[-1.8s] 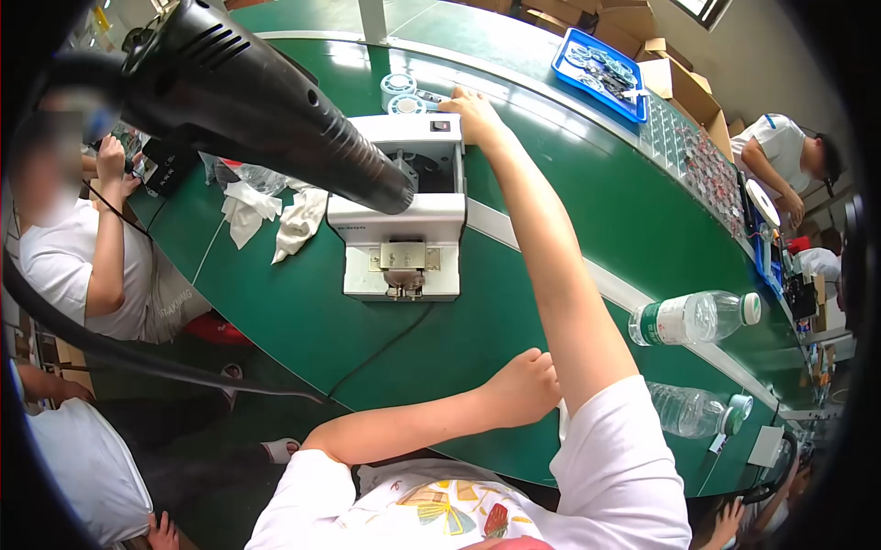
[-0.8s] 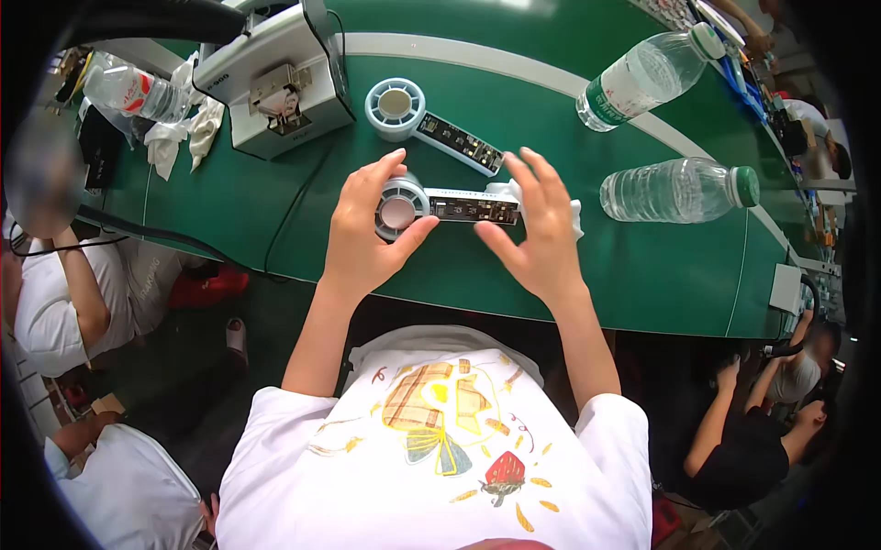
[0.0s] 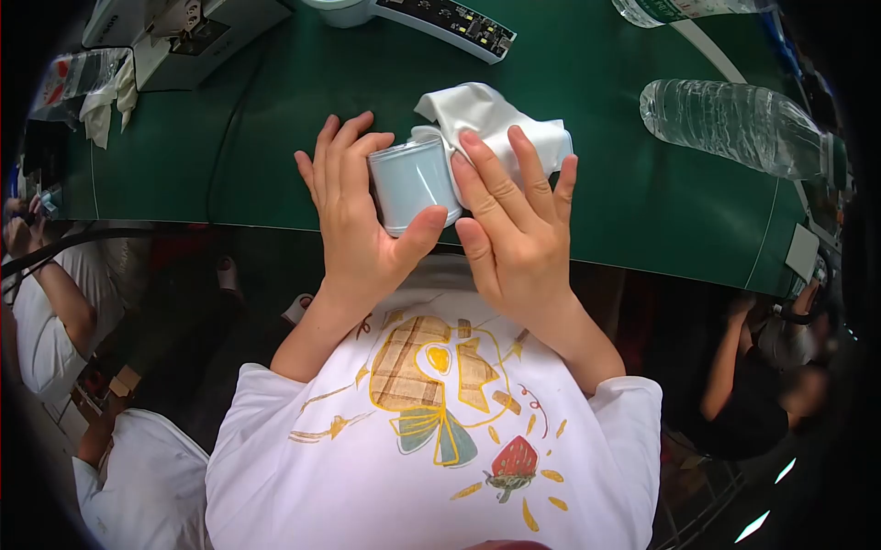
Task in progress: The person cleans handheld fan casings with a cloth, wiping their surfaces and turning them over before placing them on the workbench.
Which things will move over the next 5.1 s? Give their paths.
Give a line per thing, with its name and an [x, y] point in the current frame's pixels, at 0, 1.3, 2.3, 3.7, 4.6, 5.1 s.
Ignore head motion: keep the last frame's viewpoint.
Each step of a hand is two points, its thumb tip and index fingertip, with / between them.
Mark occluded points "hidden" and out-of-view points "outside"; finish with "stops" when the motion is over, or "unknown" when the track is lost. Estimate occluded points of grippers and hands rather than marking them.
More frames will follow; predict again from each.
light blue handheld fan casing: [429, 186] [507, 283] [597, 296] [502, 186] [459, 123] [393, 175]
white wiping cloth: [489, 124] [651, 167] [651, 167] [562, 133] [560, 93] [650, 127]
left hand: [440, 202]/[393, 135] [481, 300]/[483, 330] [535, 280]/[590, 293] [480, 219]/[484, 136] [432, 107]/[397, 152] [368, 218]/[330, 106]
right hand: [516, 186]/[510, 138] [673, 241]/[654, 203] [671, 324]/[633, 322] [558, 205]/[569, 149] [549, 152]/[570, 94] [677, 218]/[686, 178]

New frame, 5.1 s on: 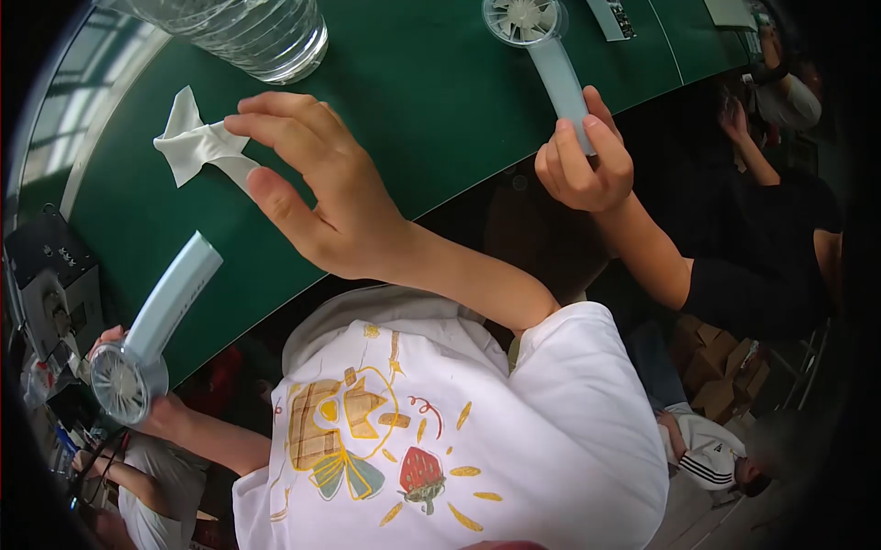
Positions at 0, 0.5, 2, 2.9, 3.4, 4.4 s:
light blue handheld fan casing: [149, 337] [457, 342] [361, 173] [367, 181] [377, 181] [384, 166]
left hand: [141, 373]/[107, 338] [414, 359]/[405, 238] [339, 202]/[296, 96] [350, 214]/[287, 101] [349, 209]/[288, 103] [351, 211]/[310, 105]
right hand: [246, 193]/[231, 144] [531, 305]/[477, 305] [521, 195]/[494, 129] [495, 242]/[457, 175] [508, 232]/[456, 181] [515, 252]/[481, 170]

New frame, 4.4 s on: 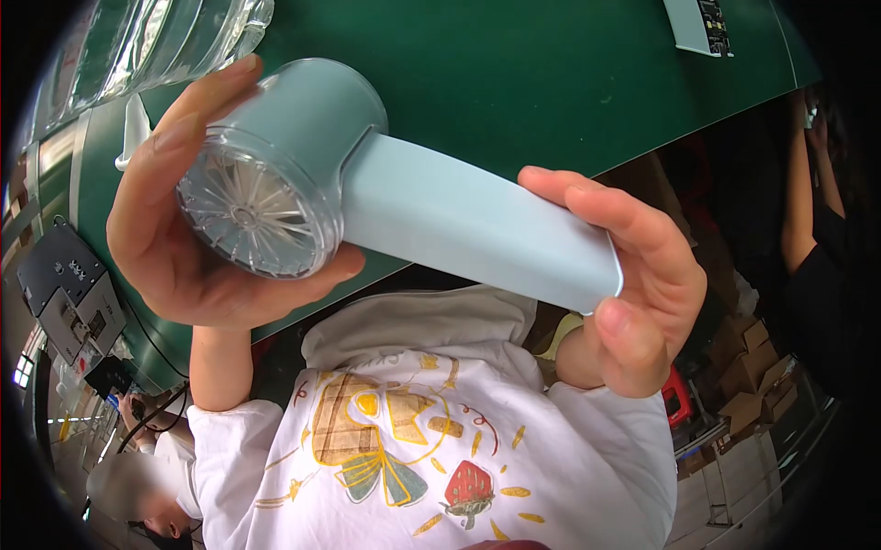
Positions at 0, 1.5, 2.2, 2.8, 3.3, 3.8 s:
light blue handheld fan casing: [372, 192] [219, 278] [245, 284] [229, 294] stops
clear unlabeled bottle with green cap: [140, 44] [140, 44] [283, 541] [393, 338] [412, 337] [422, 527]
left hand: [338, 250]/[189, 117] [249, 293]/[145, 356] [272, 283]/[196, 326] [259, 290]/[185, 342] stops
right hand: [596, 335]/[566, 191] [395, 275]/[403, 79] outside/[345, 515] [473, 386]/[438, 291] [472, 390]/[448, 292] outside/[833, 167]

